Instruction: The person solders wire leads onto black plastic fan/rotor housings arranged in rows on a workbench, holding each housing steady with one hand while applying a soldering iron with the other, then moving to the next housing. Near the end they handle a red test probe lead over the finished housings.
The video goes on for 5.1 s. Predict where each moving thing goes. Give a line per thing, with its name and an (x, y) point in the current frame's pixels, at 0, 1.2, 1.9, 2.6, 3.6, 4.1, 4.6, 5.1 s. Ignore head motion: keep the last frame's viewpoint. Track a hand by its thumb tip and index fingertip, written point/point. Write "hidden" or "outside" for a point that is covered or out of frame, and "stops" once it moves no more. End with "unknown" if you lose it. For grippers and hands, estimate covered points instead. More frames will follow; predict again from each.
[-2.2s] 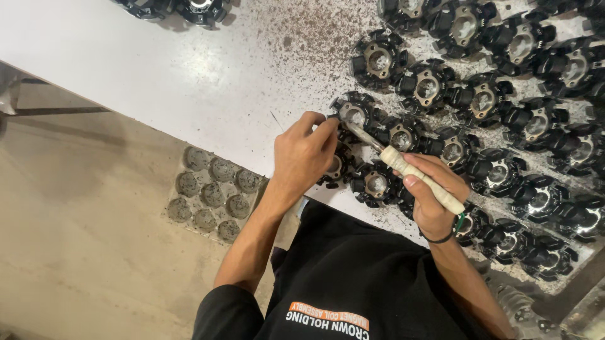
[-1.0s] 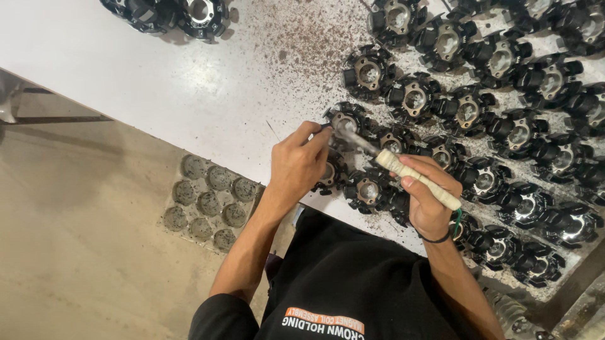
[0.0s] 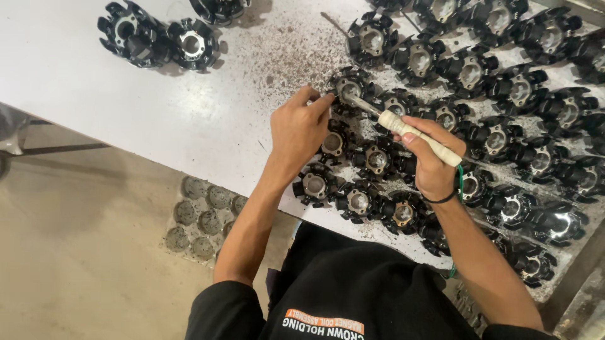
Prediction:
cream-handled soldering iron: (403, 129) (408, 123) (447, 98) (422, 77) (424, 70) (437, 63) (444, 12) (441, 13)
left hand: (325, 106)/(333, 94) (329, 100)/(333, 95) (339, 95)/(341, 89) (346, 46)/(350, 41) (346, 44)/(353, 38) (354, 37)/(355, 36) outside outside
right hand: (411, 137)/(405, 121) (413, 133)/(409, 117) (444, 107)/(443, 89) (425, 83)/(422, 65) (427, 80)/(425, 61) (447, 65)/(445, 48) (443, 17)/outside (446, 15)/outside

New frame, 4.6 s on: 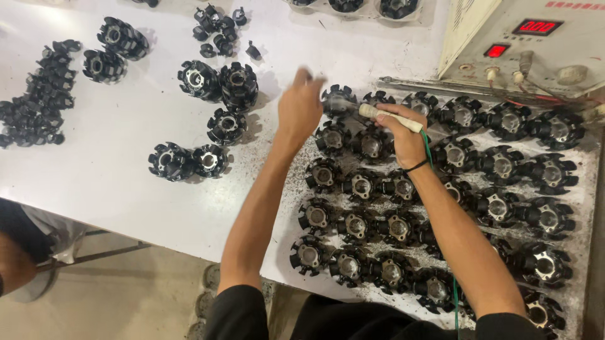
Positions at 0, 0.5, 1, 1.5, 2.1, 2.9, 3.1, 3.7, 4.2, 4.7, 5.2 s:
cream-handled soldering iron: (381, 114) (380, 115) (380, 115) (381, 114) (424, 125) (419, 129) (418, 130) (420, 130) (448, 125) (419, 172) (418, 170)
left hand: (314, 84)/(324, 75) (323, 104)/(329, 100) (325, 104)/(329, 100) (324, 106)/(331, 101) (345, 62)/(351, 54) (363, 104)/(369, 105) (361, 105)/(370, 104) (362, 104)/(371, 103) (361, 110)/(363, 110) (353, 148)/(358, 145) (353, 152)/(362, 146)
right hand: (381, 118)/(377, 107) (383, 116)/(377, 107) (385, 115)/(378, 108) (385, 116)/(380, 107) (429, 126)/(425, 117) (423, 130)/(419, 121) (423, 131)/(419, 122) (425, 131)/(422, 122) (449, 129)/(445, 118) (422, 176)/(419, 164) (424, 173)/(418, 161)

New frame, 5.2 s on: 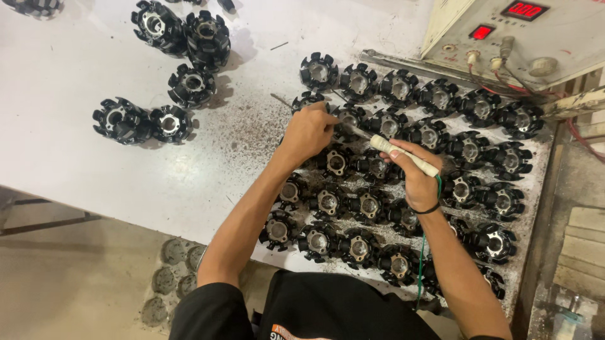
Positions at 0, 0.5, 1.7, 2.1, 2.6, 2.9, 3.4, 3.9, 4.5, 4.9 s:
cream-handled soldering iron: (390, 149) (391, 151) (380, 194) (379, 193) (379, 194) (384, 193) (382, 194) (377, 240) (369, 245) (370, 246)
thin solder wire: hidden (220, 236) (226, 239) (231, 234) (234, 236) (236, 235) (235, 239) (236, 247) stops
left hand: (327, 127)/(337, 121) (330, 126)/(336, 121) (317, 171)/(323, 163) (322, 168)/(322, 166) (322, 170)/(325, 166) (322, 171)/(325, 167) (324, 166)/(324, 164) (308, 210)/(314, 200) (311, 218)/(315, 206) (310, 214)/(317, 204)
right hand: (396, 153)/(391, 141) (398, 154)/(395, 143) (387, 201)/(385, 187) (386, 201)/(382, 188) (387, 201)/(382, 188) (389, 202)/(387, 188) (388, 203)/(385, 189) (386, 250)/(386, 236) (374, 254)/(374, 238) (374, 253)/(375, 238)

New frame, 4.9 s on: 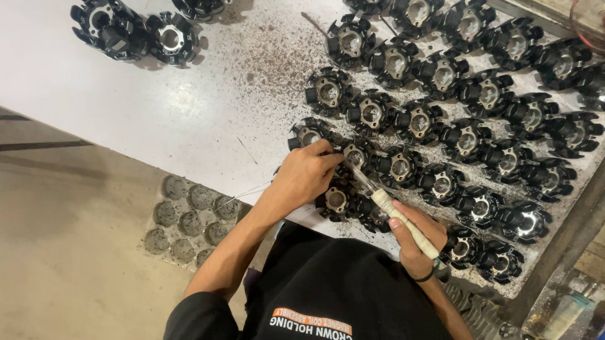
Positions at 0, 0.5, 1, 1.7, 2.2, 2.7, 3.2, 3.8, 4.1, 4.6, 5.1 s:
cream-handled soldering iron: (391, 210) (394, 209) (388, 212) (376, 250) (377, 249) (374, 249) (377, 249) (373, 254) (458, 257) outside (600, 334)
thin solder wire: (249, 194) (250, 195) (253, 196) (248, 216) (253, 213) (251, 214) (250, 217) (246, 225) (308, 273) outside (450, 339)
left hand: (332, 168)/(341, 157) (335, 166)/(340, 158) (338, 162)/(341, 155) (313, 212)/(320, 203) (314, 217)/(321, 204) (314, 212)/(322, 203) (316, 211)/(321, 203) (320, 208)/(321, 203) (314, 216)/(324, 207) outside (442, 335)/(452, 337)
right hand: (394, 218)/(399, 203) (396, 218)/(400, 202) (390, 222)/(394, 206) (380, 262)/(383, 246) (383, 258)/(383, 242) (381, 262)/(381, 243) (383, 261)/(383, 243) (377, 266)/(379, 249) (468, 271)/(472, 258) outside outside

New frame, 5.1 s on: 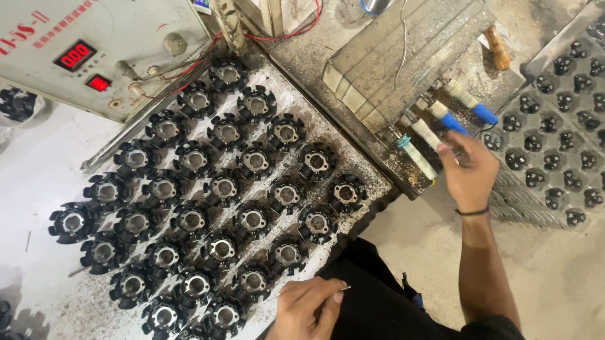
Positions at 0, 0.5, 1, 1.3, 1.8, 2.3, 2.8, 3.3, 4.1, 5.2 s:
blue-handled soldering iron: (442, 114) (476, 139) (326, 227) (289, 234) (328, 261) (317, 266) (317, 261) (312, 266) (318, 260) (280, 232)
thin solder wire: (345, 288) (337, 269) (340, 239) (311, 244) hidden hidden hidden hidden hidden hidden
left hand: (339, 293)/(342, 286) (331, 273)/(335, 265) (336, 244)/(339, 237) (300, 249)/(305, 244) (242, 299)/(237, 286) (251, 299)/(246, 288) (248, 302)/(244, 288) (247, 302)/(244, 288) (252, 301)/(245, 288) (220, 268)/(214, 258)
right hand: (443, 149)/(442, 138) (473, 153)/(487, 151) (351, 241)/(354, 227) (320, 269)/(306, 225) (330, 261)/(323, 253) (319, 267)/(313, 257) (321, 263)/(314, 255) (318, 268)/(310, 259) (324, 260)/(316, 252) (285, 230)/(278, 224)

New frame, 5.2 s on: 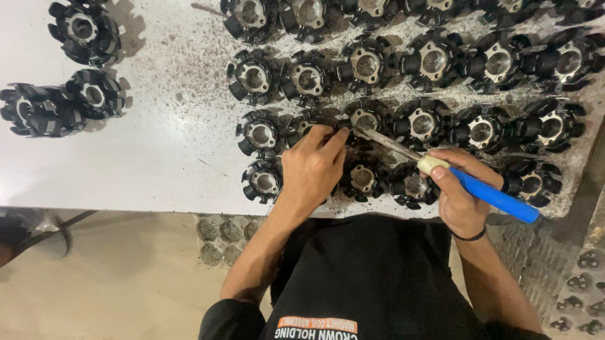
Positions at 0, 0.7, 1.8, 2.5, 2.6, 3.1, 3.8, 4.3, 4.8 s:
blue-handled soldering iron: (442, 171) (447, 158) (465, 153) (452, 99) (450, 98) (457, 89) (451, 91) (452, 90) (466, 27)
left hand: (339, 143)/(345, 129) (342, 143)/(349, 131) (345, 135)/(350, 125) (337, 85)/(347, 69) (340, 81)/(349, 70) (342, 79)/(348, 72) (345, 73)/(348, 65) (342, 78)/(348, 62) outside
right hand: (437, 169)/(434, 155) (445, 154)/(437, 146) (470, 147)/(457, 140) (448, 95)/(443, 82) (449, 93)/(444, 81) (456, 86)/(446, 76) (457, 84)/(446, 74) (458, 83)/(447, 73) (469, 20)/(461, 12)

